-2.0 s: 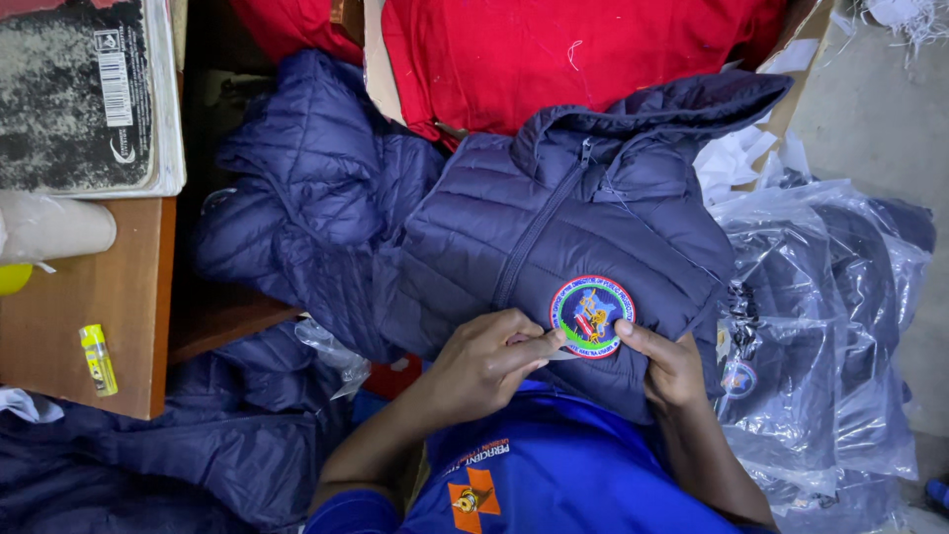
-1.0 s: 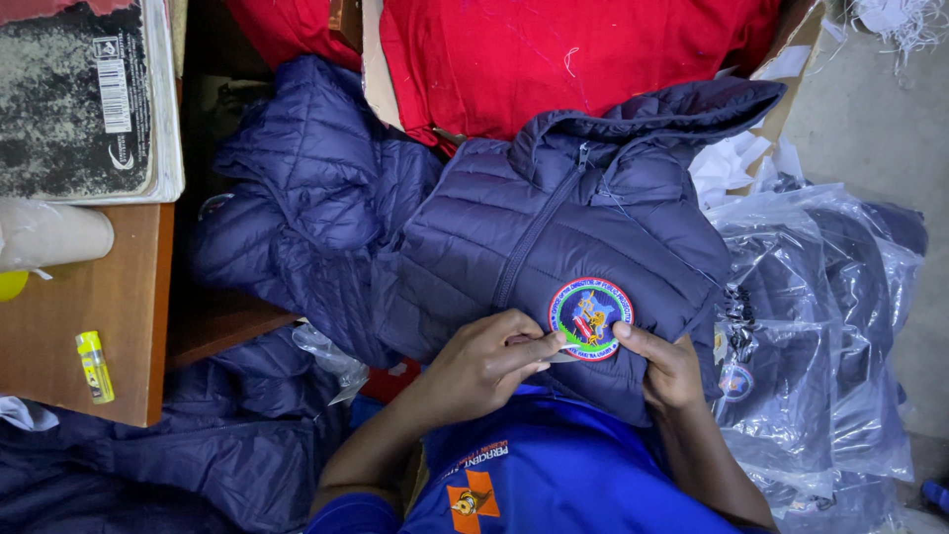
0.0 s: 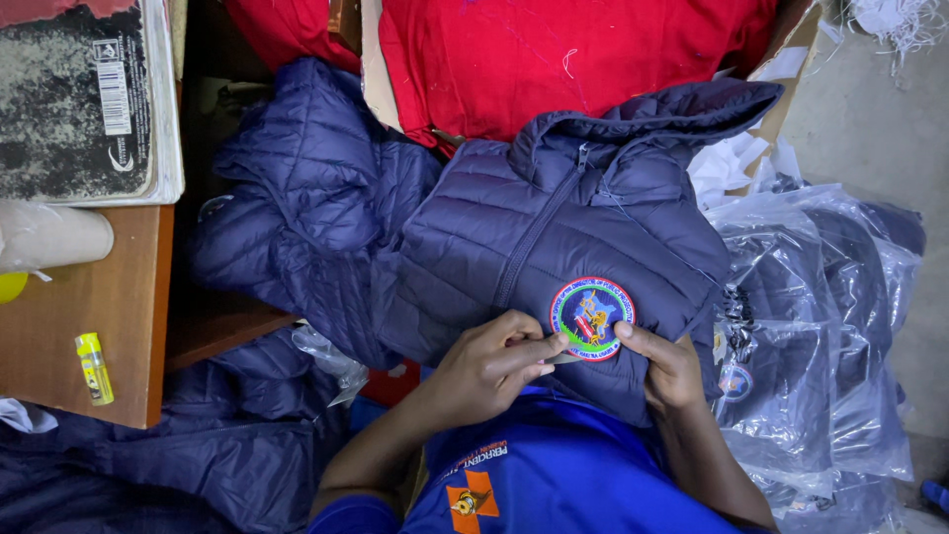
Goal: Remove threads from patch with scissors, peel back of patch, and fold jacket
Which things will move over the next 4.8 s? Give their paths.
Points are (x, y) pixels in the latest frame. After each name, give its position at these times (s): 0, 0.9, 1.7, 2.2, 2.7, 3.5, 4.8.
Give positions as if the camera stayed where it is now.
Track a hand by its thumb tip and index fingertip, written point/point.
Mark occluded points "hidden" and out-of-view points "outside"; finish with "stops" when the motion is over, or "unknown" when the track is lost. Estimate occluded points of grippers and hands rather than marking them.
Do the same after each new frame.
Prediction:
navy puffer jacket with round patch: (560, 255) (561, 254) (557, 248) (559, 243) (549, 236) (541, 252) (579, 199)
pink thread snips: (546, 353) (540, 352) (583, 422) (341, 322) (143, 240) (108, 283) (108, 283)
left hand: (550, 364)/(565, 344) (554, 359)/(558, 334) (562, 471)/(602, 447) (533, 295)/(560, 287) (158, 253)/(103, 230) (588, 313)/(576, 280) (539, 252)/(514, 271)
right hand: (628, 318)/(619, 280) (624, 319)/(617, 281) (599, 341)/(601, 291) (587, 343)/(588, 299) (682, 289)/(633, 250) (655, 311)/(582, 284) (582, 338)/(566, 317)

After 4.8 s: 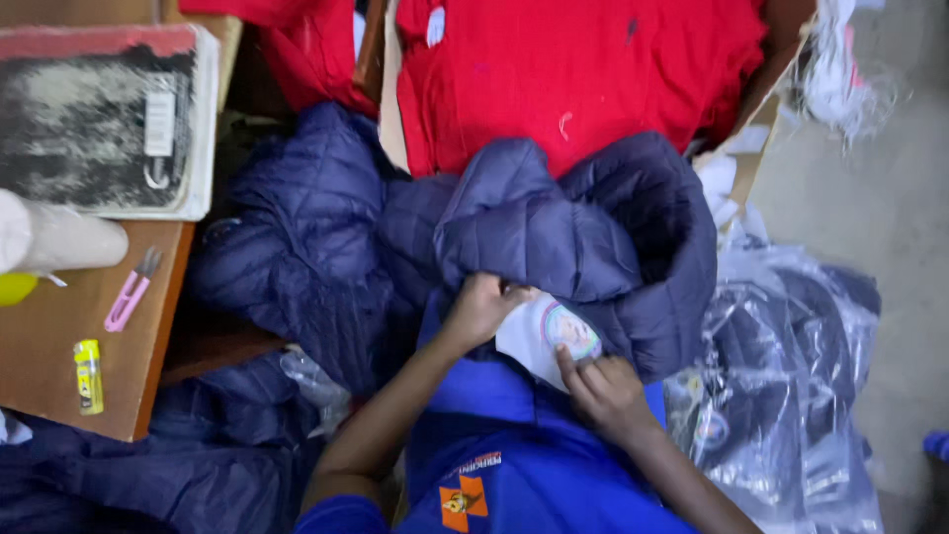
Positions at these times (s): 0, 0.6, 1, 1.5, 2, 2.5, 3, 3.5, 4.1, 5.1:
white patch backing sheet: (543, 338) (550, 307) (559, 361) (562, 376) (504, 295) (555, 367) (527, 348) (563, 357) (536, 370) (576, 345)
left hand: (534, 290)/(510, 307) (504, 314)/(500, 307) (530, 364)/(548, 310) (582, 331)/(576, 333) (478, 261)/(481, 266) (571, 350)/(573, 324) (511, 285)/(513, 289) (526, 370)/(552, 344) (547, 337)/(552, 330) (573, 337)/(583, 333)
right hand: (572, 373)/(558, 351) (629, 281)/(634, 237) (599, 346)/(595, 334) (598, 318)/(592, 317) (752, 328)/(751, 318) (571, 343)/(573, 327) (593, 334)/(595, 331) (593, 300)/(598, 291) (581, 376)/(584, 342) (570, 350)/(582, 327)

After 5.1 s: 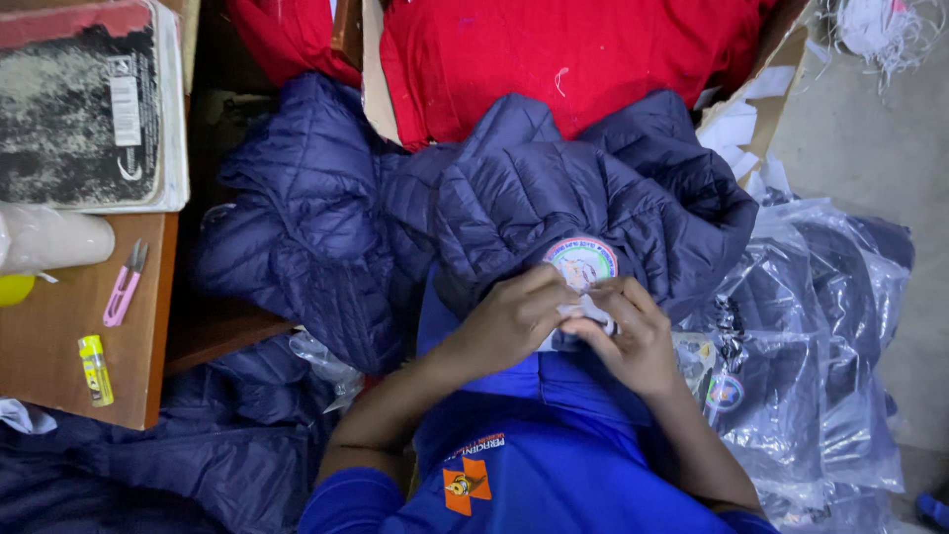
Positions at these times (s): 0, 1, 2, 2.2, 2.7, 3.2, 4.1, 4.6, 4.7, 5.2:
navy puffer jacket with round patch: (571, 208) (576, 212) (565, 207) (565, 207) (607, 198) (567, 222) (612, 230) (639, 269) (601, 219) (533, 254)
white patch backing sheet: (575, 319) (582, 347) (589, 363) (636, 389) hidden hidden hidden hidden hidden hidden
left hand: (572, 311)/(582, 307) (553, 327)/(533, 293) (584, 287)/(592, 255) (699, 358)/(714, 255) (583, 248)/(596, 238) (471, 245)/(415, 205) (505, 315)/(499, 326) (532, 192)/(531, 188) (450, 136)/(429, 104) (363, 309)/(346, 317)
right hand: (569, 324)/(582, 300) (601, 316)/(596, 318) (662, 309)/(640, 317) (694, 310)/(675, 315) (819, 212)/(806, 221) (756, 175)/(746, 149) (688, 308)/(696, 290) (757, 302)/(760, 265) (784, 247)/(777, 215) (756, 327)/(740, 318)

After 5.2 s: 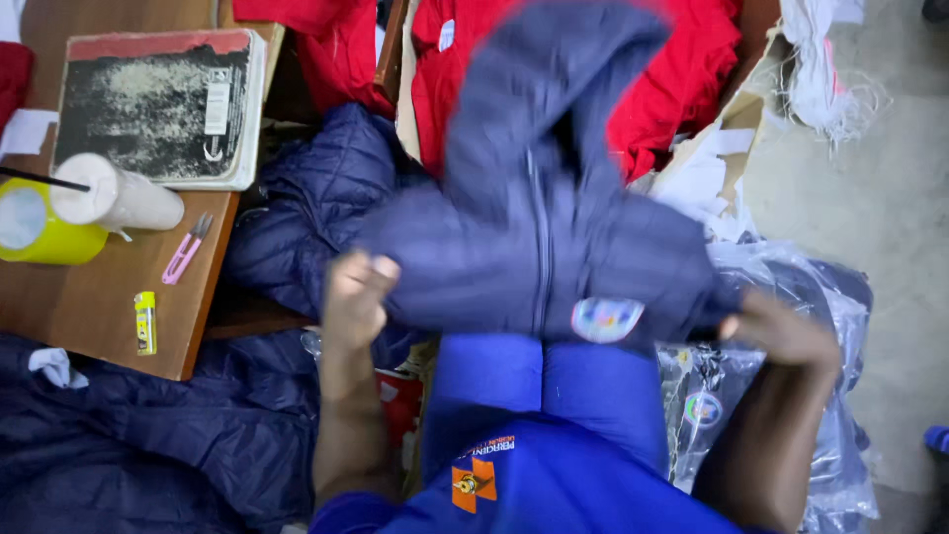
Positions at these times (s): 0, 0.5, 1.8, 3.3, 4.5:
navy puffer jacket with round patch: (537, 237) (551, 307) (561, 333) (541, 261) (549, 303)
left hand: (398, 265)/(383, 273) (471, 284)/(483, 255) (455, 289)/(439, 283) (415, 243)/(460, 232) (444, 307)/(446, 290)
right hand: (720, 321)/(708, 317) (623, 363)/(628, 330) (575, 387)/(582, 357) (601, 206)/(620, 184) (631, 333)/(658, 293)

